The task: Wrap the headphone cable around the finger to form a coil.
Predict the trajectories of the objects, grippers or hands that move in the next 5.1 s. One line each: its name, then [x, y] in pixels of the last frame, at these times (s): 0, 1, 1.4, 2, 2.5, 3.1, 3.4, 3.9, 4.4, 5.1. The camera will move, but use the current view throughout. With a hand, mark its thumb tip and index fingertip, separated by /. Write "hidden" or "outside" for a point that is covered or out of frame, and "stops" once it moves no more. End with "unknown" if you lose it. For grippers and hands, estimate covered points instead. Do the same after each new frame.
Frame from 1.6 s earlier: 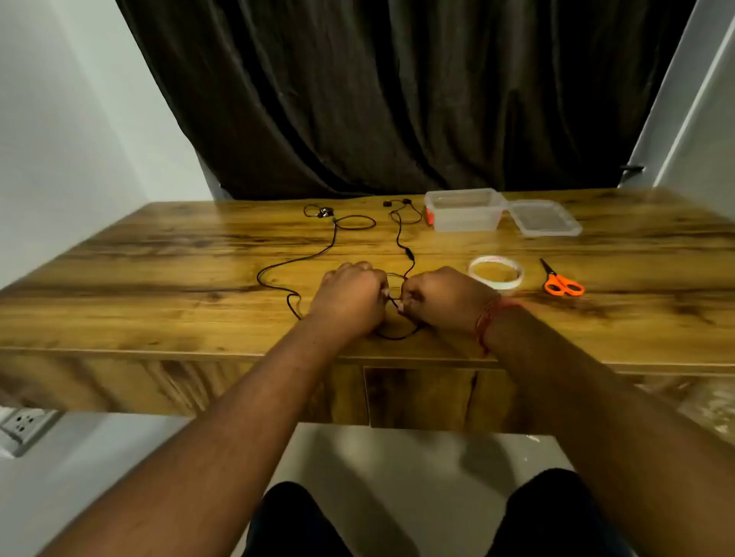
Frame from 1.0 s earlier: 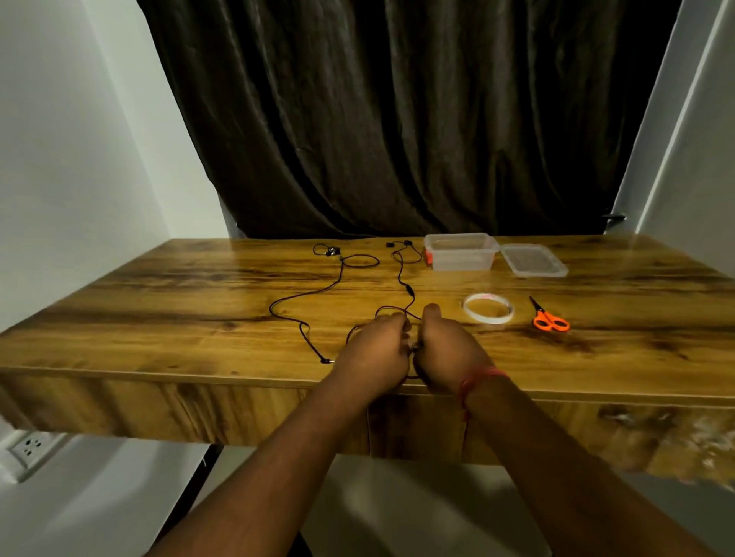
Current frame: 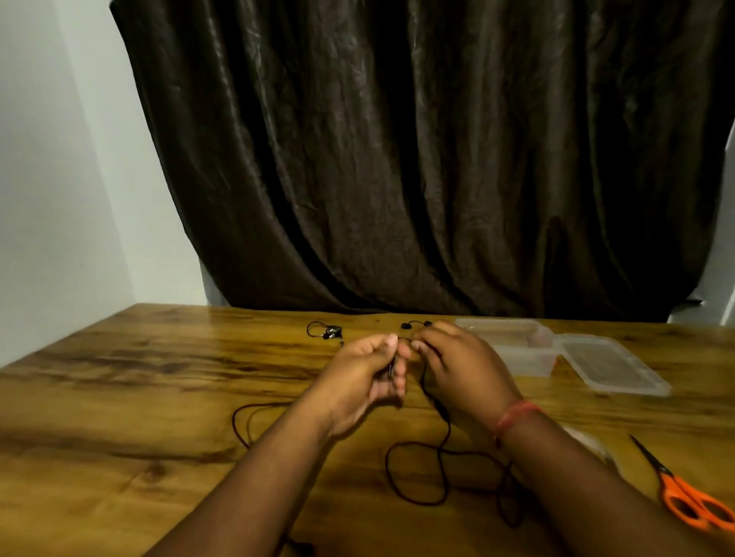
black wired earphones: [427, 396] [430, 408] [400, 377] [399, 366] [399, 361] [411, 352] [409, 366] [386, 348] [407, 365] [391, 351]
left hand: [396, 336]/[411, 353] [407, 355]/[426, 372] [398, 349]/[418, 346] [397, 346]/[418, 350] [394, 341]/[414, 336] [404, 355]/[423, 364] [408, 357]/[429, 356] [384, 336]/[402, 328] [403, 355]/[425, 364] [388, 338]/[405, 331]
right hand: [415, 345]/[412, 348] [428, 336]/[422, 335] [417, 371]/[399, 379] [404, 365]/[399, 365] [413, 363]/[405, 364] [416, 362]/[417, 361] [428, 349]/[421, 350] [400, 374]/[392, 371] [425, 338]/[420, 341] [402, 381]/[398, 382]

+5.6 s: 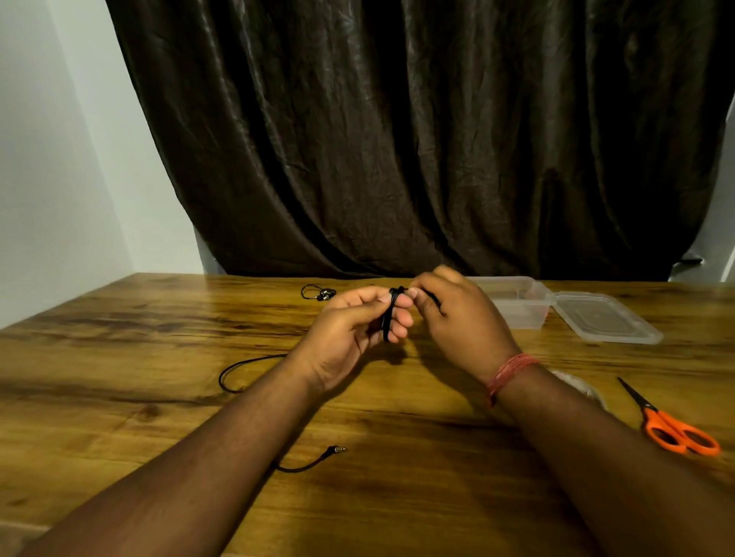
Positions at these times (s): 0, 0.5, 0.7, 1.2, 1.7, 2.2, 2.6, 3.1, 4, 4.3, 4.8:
black wired earphones: [390, 312] [369, 296] [374, 298] [393, 314] [373, 296] [399, 326] [381, 300] [379, 308] [398, 326] [394, 329] [395, 339]
left hand: [388, 300]/[412, 303] [361, 276]/[376, 265] [372, 285]/[390, 278] [390, 304]/[414, 307] [368, 285]/[386, 273] [396, 316]/[420, 319] [374, 289]/[393, 275] [378, 301]/[394, 292] [399, 347]/[415, 332] [395, 349]/[412, 336] [392, 354]/[413, 336]
right hand: [414, 290]/[407, 294] [380, 326]/[385, 341] [382, 324]/[382, 331] [418, 285]/[412, 289] [385, 329]/[393, 338] [413, 291]/[411, 295] [391, 323]/[381, 333] [386, 326]/[379, 319] [398, 330]/[400, 310] [397, 329]/[387, 309] [391, 336]/[390, 316]

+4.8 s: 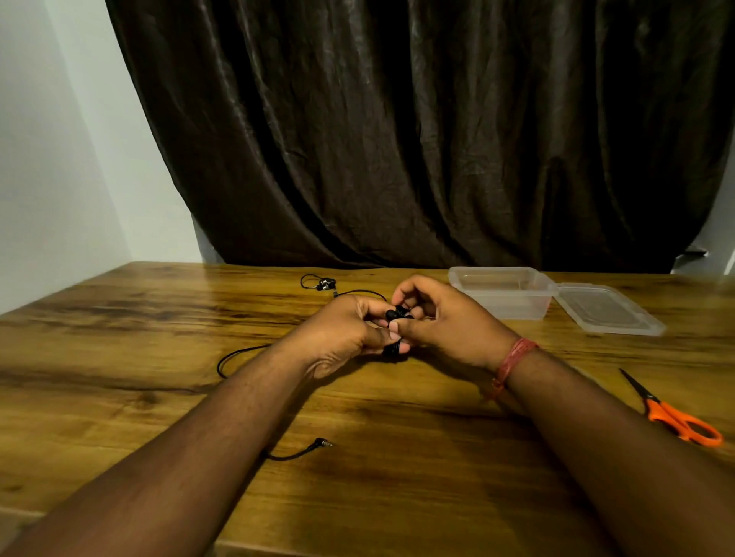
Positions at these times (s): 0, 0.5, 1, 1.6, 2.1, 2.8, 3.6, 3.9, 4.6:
black wired earphones: [395, 328] [396, 328] [398, 324] [395, 324] [394, 328] [399, 320] [400, 318] stops
left hand: [392, 343]/[413, 326] [397, 337]/[415, 322] [390, 323]/[409, 316] [391, 319]/[403, 311] [387, 321]/[402, 315] [392, 315]/[402, 304] [394, 310]/[404, 312] [394, 301]/[409, 301] [391, 302]/[405, 318]
right hand: [391, 325]/[391, 305] [393, 318]/[395, 302] [399, 308]/[392, 295] [399, 306]/[397, 298] [397, 313]/[392, 303] [403, 315]/[391, 292] [405, 310]/[400, 298] [403, 304]/[404, 295] [405, 311]/[398, 282]

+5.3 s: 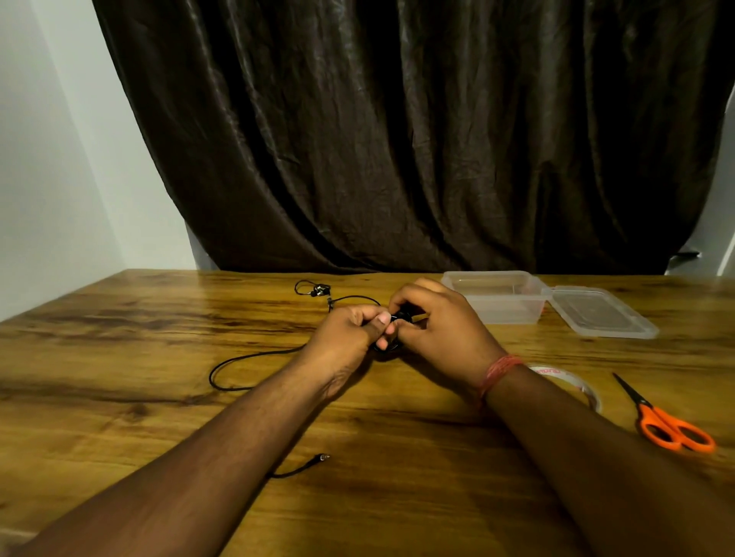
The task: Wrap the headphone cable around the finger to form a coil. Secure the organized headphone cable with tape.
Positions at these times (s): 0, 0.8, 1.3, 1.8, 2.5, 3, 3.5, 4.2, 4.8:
black wired earphones: [393, 333] [400, 318] [395, 320] [396, 324] [404, 324] [395, 328] [402, 330] [380, 312] [387, 319]
roll of clear tape: [562, 389] [562, 389] [562, 389] [562, 389] [562, 389] [562, 389] [544, 404] [423, 330] [428, 346]
left hand: [387, 315]/[399, 329] [389, 298]/[405, 289] [378, 294]/[399, 301] [386, 311]/[404, 313] [391, 316]/[405, 316] [382, 308]/[402, 313] [395, 319]/[412, 322] [402, 328]/[399, 315] [407, 331]/[404, 331]
right hand: [394, 321]/[391, 313] [403, 309]/[405, 301] [400, 306]/[405, 296] [398, 311]/[400, 299] [404, 322]/[398, 295] [480, 285]/[468, 274] [553, 427]/[550, 419] [443, 353]/[434, 347] [437, 357]/[432, 354]

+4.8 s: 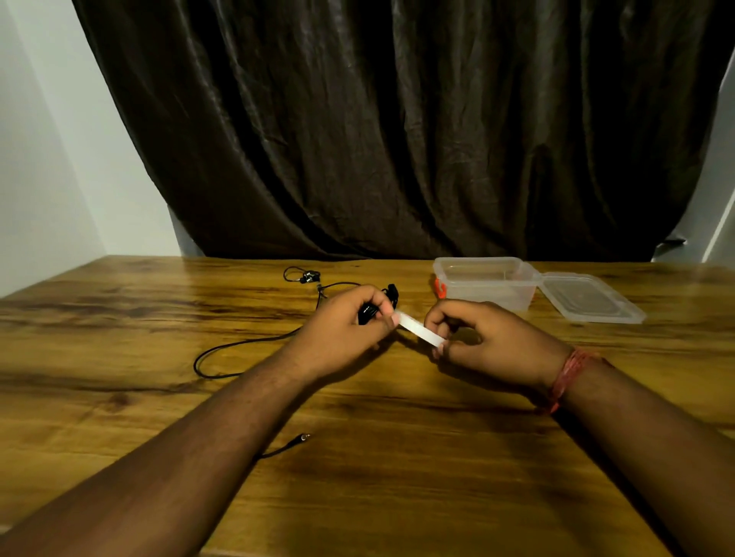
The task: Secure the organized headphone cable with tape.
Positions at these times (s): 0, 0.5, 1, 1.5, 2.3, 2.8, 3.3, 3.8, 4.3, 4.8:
black wired earphones: [378, 304] [374, 294] [373, 307] [377, 315] [385, 329] [389, 334] [390, 328] [388, 325] stops
roll of clear tape: [420, 330] [408, 320] [414, 322] [423, 328] [436, 345] [442, 348] [444, 339] [443, 336] [446, 333] [451, 333]
orange-handled scissors: [653, 400] [653, 400] [653, 400] [650, 405] [645, 412] [614, 415] [518, 367] [395, 363] [399, 366] [404, 363]
left hand: [398, 316]/[395, 317] [378, 296]/[382, 297] [371, 293]/[375, 295] [374, 296]/[379, 299] [384, 307]/[388, 308] [388, 314]/[389, 314] [386, 308]/[389, 307] [388, 306]/[388, 307] [389, 303]/[390, 305] [392, 301]/[397, 305]
right hand: [428, 343]/[423, 339] [423, 326]/[420, 341] [432, 330]/[425, 342] [440, 342]/[428, 339] [641, 393]/[665, 407] [612, 408]/[647, 416] [524, 393]/[519, 397] [398, 359]/[379, 390] [404, 363]/[379, 399] [402, 370]/[377, 396]

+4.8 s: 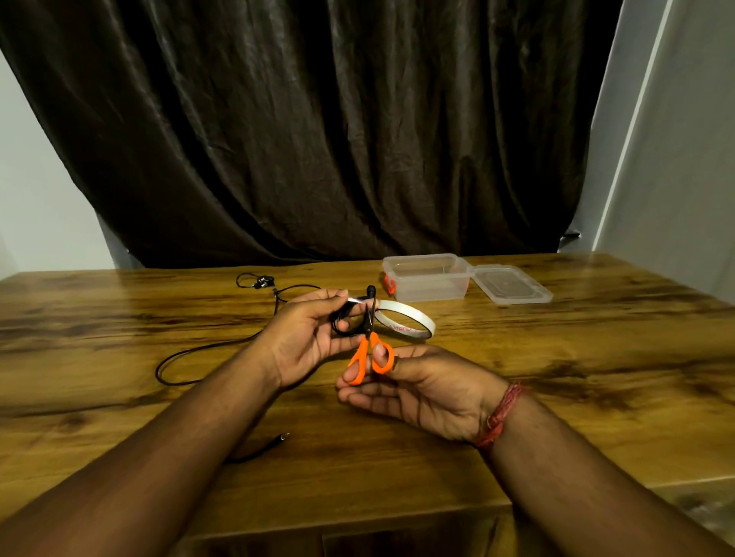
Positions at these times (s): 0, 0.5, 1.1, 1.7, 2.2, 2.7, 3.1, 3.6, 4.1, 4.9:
black wired earphones: [351, 314] [352, 314] [357, 321] [357, 323] [351, 316] [352, 318] [359, 324] [362, 326] [364, 328] [357, 322]
roll of clear tape: [404, 319] [405, 321] [406, 331] [409, 356] [409, 356] [470, 348] [500, 341] [500, 341] [500, 341] hidden
orange-handled scissors: [370, 345] [372, 343] [371, 350] [556, 359] [564, 362] [574, 366] stops
left hand: [351, 296]/[356, 300] [351, 297]/[355, 300] [353, 302]/[355, 304] [352, 304]/[354, 305] [344, 300]/[345, 301] [346, 301]/[350, 303] [353, 305]/[356, 310] [361, 308]/[361, 310] [363, 309]/[362, 311] [349, 305]/[358, 303]
right hand: [366, 354]/[345, 380] [368, 354]/[348, 376] [365, 358]/[352, 383] [546, 369]/[578, 375] [479, 356]/[496, 352] [474, 359]/[458, 347] [446, 306]/[443, 290] [366, 305]/[358, 300] [366, 310]/[364, 303] [381, 291]/[380, 285]

